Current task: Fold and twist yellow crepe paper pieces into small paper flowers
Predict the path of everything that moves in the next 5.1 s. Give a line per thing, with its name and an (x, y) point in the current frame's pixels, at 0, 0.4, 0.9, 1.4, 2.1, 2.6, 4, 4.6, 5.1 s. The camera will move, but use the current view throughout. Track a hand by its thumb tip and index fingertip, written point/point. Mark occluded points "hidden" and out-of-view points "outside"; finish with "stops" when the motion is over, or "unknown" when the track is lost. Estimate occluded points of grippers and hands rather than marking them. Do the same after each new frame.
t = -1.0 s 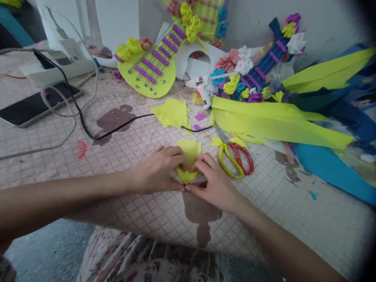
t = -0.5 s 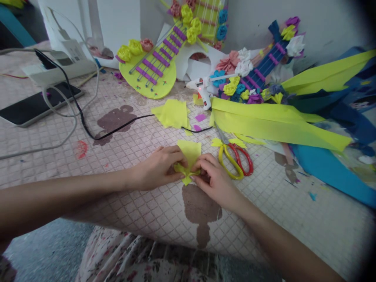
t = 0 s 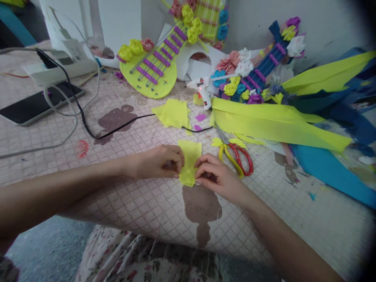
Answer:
left hand: (179, 175)/(178, 177) (181, 171)/(180, 173) (182, 170)/(181, 172) (182, 170)/(181, 171) (182, 170)/(181, 172) (182, 170)/(182, 170) stops
right hand: (198, 181)/(198, 182) (195, 176)/(197, 178) (195, 174)/(196, 176) (195, 175)/(195, 176) (195, 175)/(195, 175) (195, 175)/(193, 177) (195, 175)/(193, 176) (193, 176)/(193, 176) (185, 189)/(191, 175)

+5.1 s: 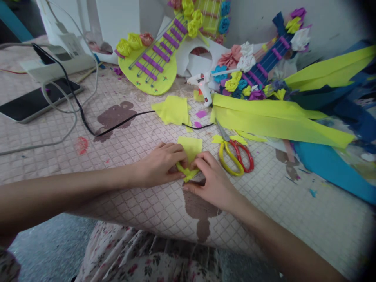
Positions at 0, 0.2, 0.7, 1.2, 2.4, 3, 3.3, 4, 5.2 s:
left hand: (183, 174)/(185, 168) (184, 174)/(184, 167) (183, 169)/(182, 168) (183, 167)/(182, 168) (183, 193)/(185, 169) (182, 169)/(182, 167) (174, 153)/(178, 154) (190, 175)/(188, 172) (185, 165)/(189, 166)
right hand: (185, 186)/(191, 172) (188, 180)/(191, 172) (196, 172)/(194, 170) (196, 170)/(194, 172) (187, 184)/(191, 171) (188, 175)/(191, 171) (188, 175)/(191, 171) (198, 172)/(196, 166) (200, 169)/(200, 171)

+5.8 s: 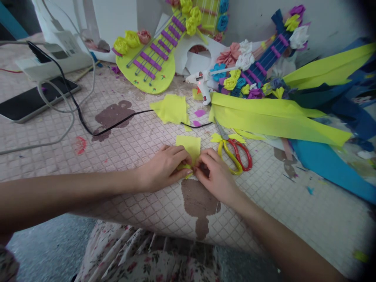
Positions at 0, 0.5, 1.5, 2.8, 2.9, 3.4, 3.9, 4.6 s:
small yellow crepe paper piece: (190, 154) (189, 154) (189, 159) (184, 176) (187, 173) (192, 163) (190, 157) (185, 155)
left hand: (189, 170)/(189, 167) (190, 176)/(189, 166) (184, 153)/(185, 152) (189, 164)/(196, 152) (191, 158)/(196, 150) (182, 166)/(181, 160) (179, 137)/(182, 139) (177, 142)/(177, 131)
right hand: (198, 168)/(198, 170) (195, 169)/(198, 166) (202, 161)/(200, 160) (198, 162)/(201, 144) (202, 158)/(204, 143) (207, 154)/(209, 140) (204, 157)/(203, 156) (204, 166)/(197, 158)

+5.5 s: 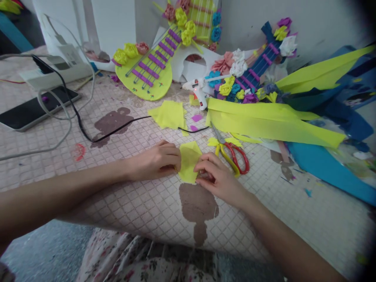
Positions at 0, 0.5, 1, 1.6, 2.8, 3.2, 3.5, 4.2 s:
left hand: (178, 168)/(176, 173) (180, 168)/(182, 171) (182, 167)/(182, 169) stops
right hand: (199, 179)/(195, 175) (197, 174)/(195, 177) (194, 172)/(194, 174) (195, 170)/(195, 172) (192, 169)/(193, 170) (192, 168)/(193, 170) (192, 168)/(192, 168) (192, 169)/(191, 166)

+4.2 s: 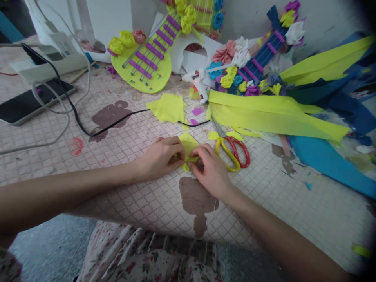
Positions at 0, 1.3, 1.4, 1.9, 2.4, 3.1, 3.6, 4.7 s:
left hand: (181, 160)/(181, 161) (186, 169)/(182, 159) (185, 168)/(182, 160) (183, 162)/(182, 160) (181, 161)/(181, 160) (182, 162)/(182, 161) (186, 166)/(182, 160) (175, 152)/(177, 149)
right hand: (192, 163)/(191, 160) (192, 162)/(192, 162) (193, 162)/(192, 160) (192, 164)/(190, 164) (190, 166)/(190, 164) (187, 171)/(190, 164) (195, 162)/(194, 157) (191, 163)/(193, 159)

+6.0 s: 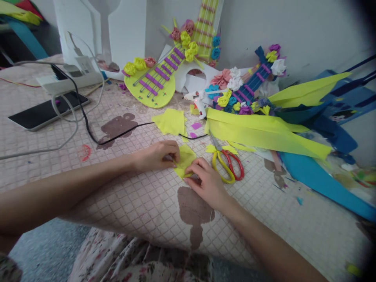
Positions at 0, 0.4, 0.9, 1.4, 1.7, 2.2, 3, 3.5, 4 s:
left hand: (176, 165)/(177, 164) (180, 168)/(180, 167) (182, 174)/(180, 178) (182, 174)/(182, 178) (181, 173)/(181, 177) (184, 175)/(182, 177) (180, 172)/(181, 172) (188, 182)/(188, 174) (169, 167)/(172, 169)
right hand: (187, 178)/(186, 176) (187, 179)/(186, 175) (198, 173)/(193, 169) (196, 172)/(193, 171) (195, 172)/(192, 171) (194, 172)/(192, 171) (194, 173)/(190, 170) (192, 172)/(192, 164) (198, 172)/(194, 167)

